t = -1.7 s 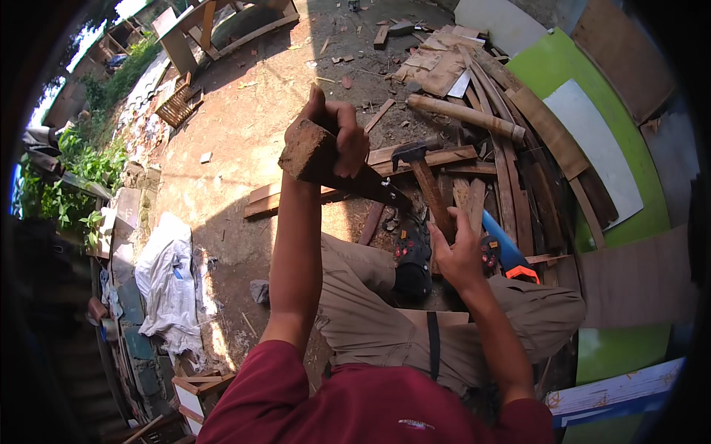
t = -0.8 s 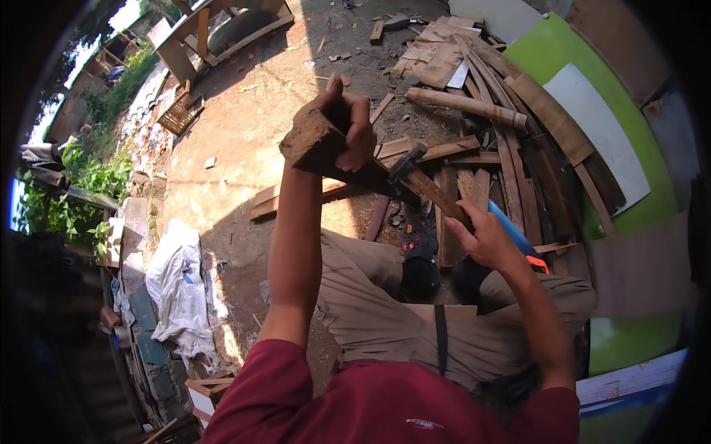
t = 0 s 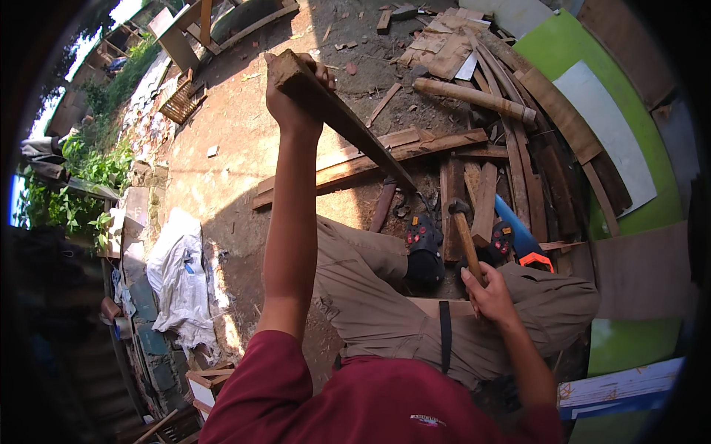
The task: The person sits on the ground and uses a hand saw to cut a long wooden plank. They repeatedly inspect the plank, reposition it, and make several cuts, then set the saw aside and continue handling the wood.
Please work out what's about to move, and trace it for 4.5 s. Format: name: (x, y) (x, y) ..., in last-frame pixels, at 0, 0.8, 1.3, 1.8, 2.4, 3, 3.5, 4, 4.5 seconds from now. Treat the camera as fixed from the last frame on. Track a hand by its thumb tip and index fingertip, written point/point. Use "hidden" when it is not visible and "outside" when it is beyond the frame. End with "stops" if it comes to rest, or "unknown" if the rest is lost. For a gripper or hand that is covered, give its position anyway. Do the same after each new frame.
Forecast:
dark wooden beam with white streaks: (347, 122) (379, 105) (367, 91) (386, 95) (420, 128) (434, 137) (440, 111) (401, 90) (360, 95)
claw hammer with wooden handle: (465, 242) (426, 198) (406, 176) (425, 196) (433, 219) (449, 223) (460, 200) (445, 206) (455, 246)
left hand: (262, 58)/(308, 59) (311, 53)/(338, 62) (285, 40)/(330, 42) (339, 60)/(364, 59) (391, 127)/(396, 98) (407, 141)/(410, 100) (412, 114)/(409, 85) (355, 67)/(377, 56) (304, 55)/(318, 58)
right hand: (464, 272)/(466, 279) (428, 214)/(415, 214) (399, 213)/(401, 207) (418, 221)/(418, 222) (432, 239)/(427, 257) (446, 245)/(436, 261) (471, 219)/(481, 241) (422, 234)/(422, 234) (434, 253)/(439, 258)

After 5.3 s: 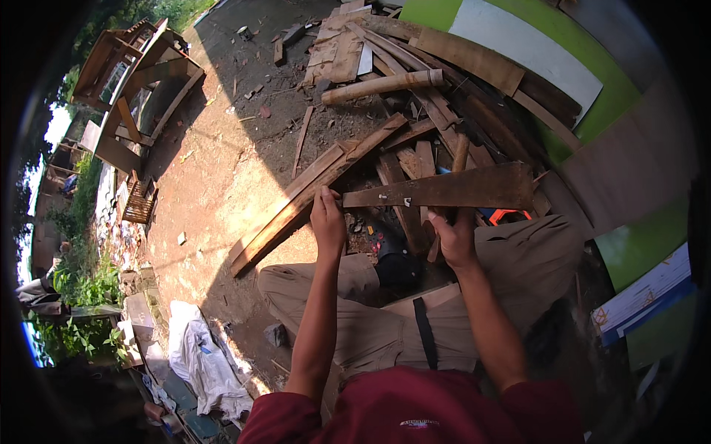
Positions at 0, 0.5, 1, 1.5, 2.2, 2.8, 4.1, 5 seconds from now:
dark wooden beam with white streaks: (433, 191) (447, 183) (441, 183) (446, 183) (480, 167) (466, 155) (512, 186) (400, 137)
claw hammer with wooden handle: (458, 164) (474, 199) (476, 195) (476, 198) (468, 167) (568, 249) (514, 349) hidden
left hand: (325, 189)/(337, 199) (350, 241)/(366, 244) (331, 237)/(351, 229) (360, 207)/(367, 203) (458, 190)/(455, 161) (463, 171)/(456, 148) (521, 191)/(511, 172) (389, 108)/(384, 93)
right hand: (434, 214)/(443, 187) (459, 197)/(465, 184) (462, 199)/(467, 183) (461, 197)/(465, 185) (448, 202)/(461, 179) (543, 283)/(535, 267) (513, 354)/(509, 366) (508, 304)/(520, 308)

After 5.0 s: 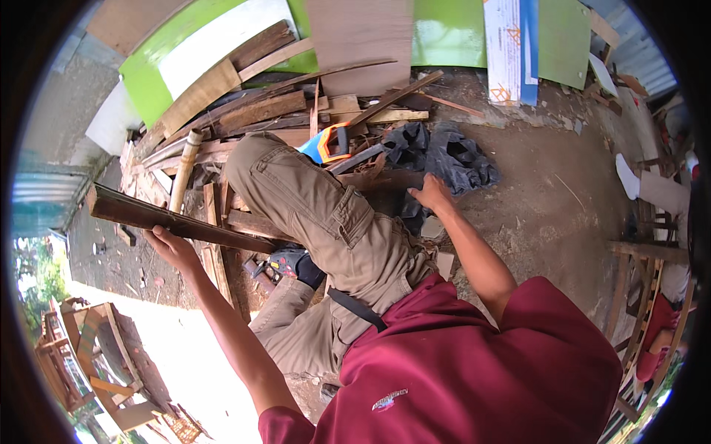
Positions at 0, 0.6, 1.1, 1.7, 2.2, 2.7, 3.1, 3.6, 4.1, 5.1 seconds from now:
dark wooden beam with white streaks: (183, 225) (164, 256) (186, 334) (168, 320) (179, 337) (220, 370) (227, 369) (214, 373) (212, 361) (186, 338)
blue hand saw with orange handle: (318, 147) (318, 147) (321, 142) (246, 125) (274, 182) (270, 177) stops
long light brown wooden plank: (214, 250) (214, 250) (214, 250) (214, 250) (214, 250) (214, 250) (214, 250) (186, 308) (209, 291) (215, 252)
left hand: (154, 228)/(151, 217) (157, 257)/(155, 255) (157, 366)/(163, 354) (137, 334)/(152, 321) (162, 363)/(162, 343) (220, 418)/(206, 385) (232, 422)/(213, 390) (223, 414)/(202, 387) (212, 407)/(199, 377) (173, 364)/(166, 337)
right hand: (412, 189)/(427, 178) (349, 153)/(345, 144) (345, 153)/(347, 147) (236, 94)/(264, 83) (308, 189)/(306, 178) (288, 233)/(280, 225) (234, 233)/(212, 226) (200, 243)/(188, 234) (214, 241)/(210, 233) (360, 115)/(369, 117)

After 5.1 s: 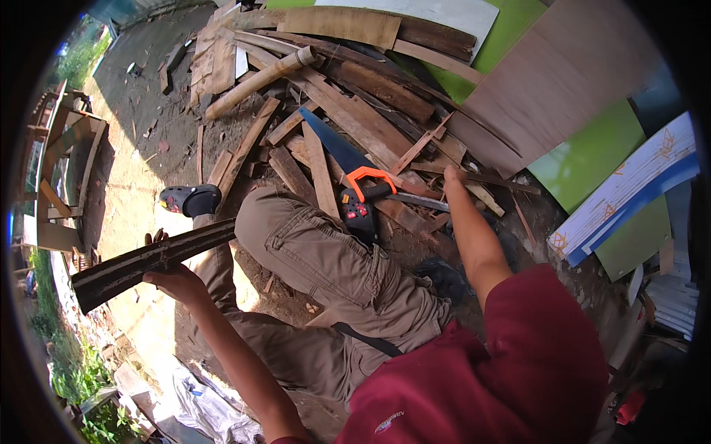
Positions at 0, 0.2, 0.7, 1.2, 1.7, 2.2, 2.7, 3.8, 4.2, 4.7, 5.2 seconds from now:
dark wooden beam with white streaks: (167, 255) (168, 259) (163, 270) (166, 280) (163, 309) (143, 305) (129, 321) (158, 320) (192, 313) (204, 307) (212, 313)
shorter brown wooden beam: (483, 179) (466, 175) (469, 167) (361, 120) (163, 198) (159, 253) (173, 250) (182, 314) (197, 317) (213, 312) (222, 327)
left hand: (139, 279)/(144, 236) (137, 286)/(141, 249) (146, 301)/(148, 256) (159, 302)/(160, 273) (135, 347)/(130, 313) (103, 342)/(100, 308) (112, 357)/(101, 306) (144, 361)/(125, 347) (151, 379)/(147, 369) (165, 390)/(158, 380) (189, 402)/(165, 390)
right hand: (448, 165)/(451, 172) (455, 169)/(461, 182) (472, 156)/(465, 154) (353, 99)/(352, 83) (238, 254)/(244, 243) (237, 266)/(227, 246) (232, 267)/(227, 244) (242, 265)/(223, 243) (256, 249)/(262, 250) (268, 223)/(275, 236) (266, 221)/(264, 232)

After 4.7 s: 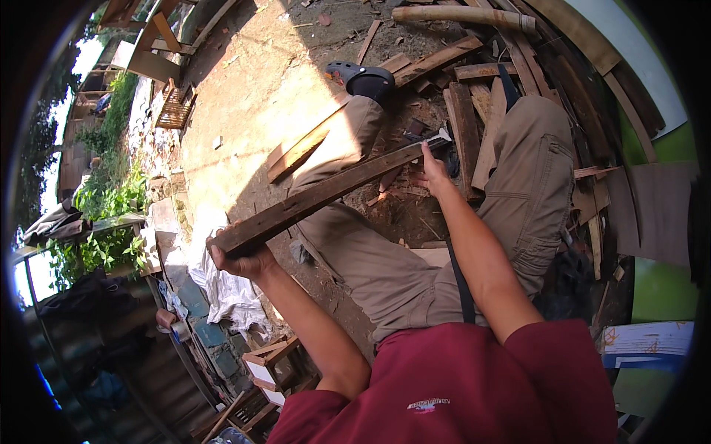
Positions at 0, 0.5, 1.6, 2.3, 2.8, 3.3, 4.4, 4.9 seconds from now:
dark wooden beam with white streaks: (322, 185) (331, 197) (331, 208) (355, 191) (355, 191) (357, 192) stops
shorter brown wooden beam: (324, 194) (332, 217) (339, 229) (367, 210) (366, 210) (368, 211) stops
left hand: (217, 250)/(213, 235) (255, 290)/(228, 261) (277, 300)/(246, 272) (299, 286)/(262, 256) (301, 288)/(262, 255) (306, 289)/(264, 255) (312, 294)/(268, 259) (312, 290)/(270, 257)
right hand: (424, 143)/(419, 158) (426, 141)/(414, 149) (421, 144)/(415, 149) (431, 137)/(423, 141) (428, 137)/(423, 141) (429, 136)/(423, 141) (431, 135)/(428, 137) (431, 135)/(428, 137)

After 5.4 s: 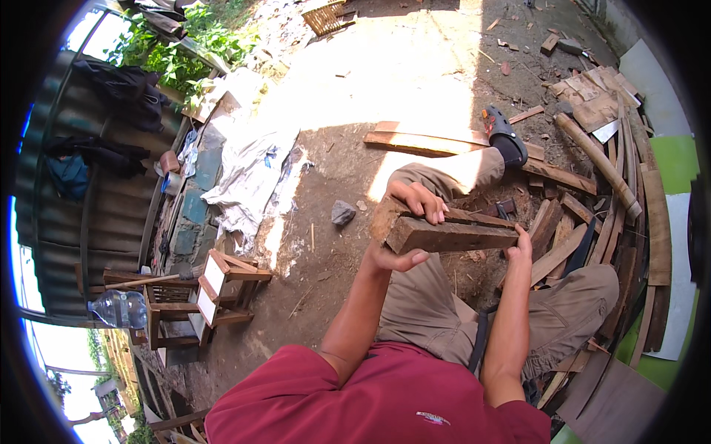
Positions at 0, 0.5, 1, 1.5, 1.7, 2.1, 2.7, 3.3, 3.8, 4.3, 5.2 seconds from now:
dark wooden beam with white streaks: (458, 215) (456, 218) (442, 207) (443, 206) (445, 204) (442, 206) (443, 207) (450, 206) (528, 223) (542, 255) (526, 247)
shorter brown wooden beam: (453, 236) (451, 238) (434, 223) (429, 215) (430, 213) (426, 213) (429, 214) (435, 213) (505, 223) (531, 255) (519, 260)
left hand: (425, 257)/(414, 207) (421, 258)/(411, 212) (385, 234)/(375, 194) (359, 216)/(355, 185) (356, 213)/(351, 182) (351, 212)/(348, 182) (354, 217)/(349, 186) (318, 218)/(319, 192) (369, 201)/(379, 170) (448, 212)/(458, 193) (481, 236)/(466, 196)
right hand: (517, 221)/(511, 221) (516, 221)/(510, 221) (514, 229)/(502, 218) (509, 228)/(498, 220) (508, 228)/(497, 219) (507, 229)/(496, 220) (507, 213)/(486, 209) (534, 216)/(508, 206) (586, 231)/(573, 223) (605, 292)/(590, 280) (596, 299)/(582, 279)

